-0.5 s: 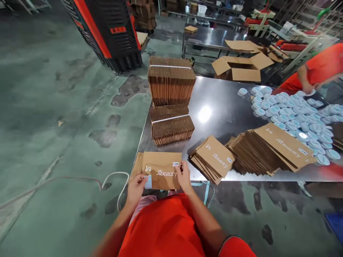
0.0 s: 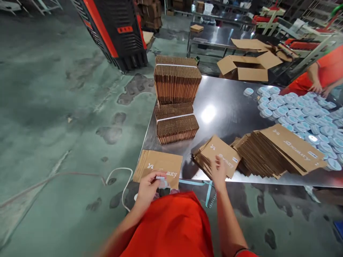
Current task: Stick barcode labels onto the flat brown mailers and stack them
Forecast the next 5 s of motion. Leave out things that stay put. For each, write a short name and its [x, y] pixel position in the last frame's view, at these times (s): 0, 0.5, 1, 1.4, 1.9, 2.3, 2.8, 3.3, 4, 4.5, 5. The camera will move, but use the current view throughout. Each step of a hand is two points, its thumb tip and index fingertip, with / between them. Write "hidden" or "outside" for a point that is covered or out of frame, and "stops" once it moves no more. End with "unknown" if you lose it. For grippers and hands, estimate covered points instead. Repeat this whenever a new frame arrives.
flat brown printed mailer: [163, 168] [163, 168] [163, 168] [163, 168] [163, 168] [163, 168] [160, 168] [162, 169] [221, 155] stops
pale blue label backing sheet: [162, 183] [163, 183] [155, 180] [155, 180] [155, 180] [155, 180] [156, 180] [159, 181] [164, 182] [162, 185] [161, 183]
small white barcode label: hidden [163, 177] [177, 166] [176, 163] [175, 162] [175, 162] [175, 161] [175, 160] [235, 160] stops
small white barcode label: hidden hidden hidden hidden hidden hidden hidden hidden hidden [161, 179] [175, 161]
left hand: [161, 179]/[164, 177] [163, 179]/[164, 180] [157, 174]/[157, 179] [156, 174]/[154, 182] [156, 173]/[153, 183] [156, 174]/[154, 182] [156, 174]/[155, 181] unknown
right hand: [212, 160]/[214, 158] [167, 176]/[165, 177] [180, 165]/[179, 167] [178, 162]/[177, 164] [178, 161]/[176, 163] [175, 162]/[177, 163] [180, 160]/[180, 159] [177, 167]/[180, 160] [174, 173]/[173, 171] [164, 180]/[165, 181] [177, 162]/[176, 165]

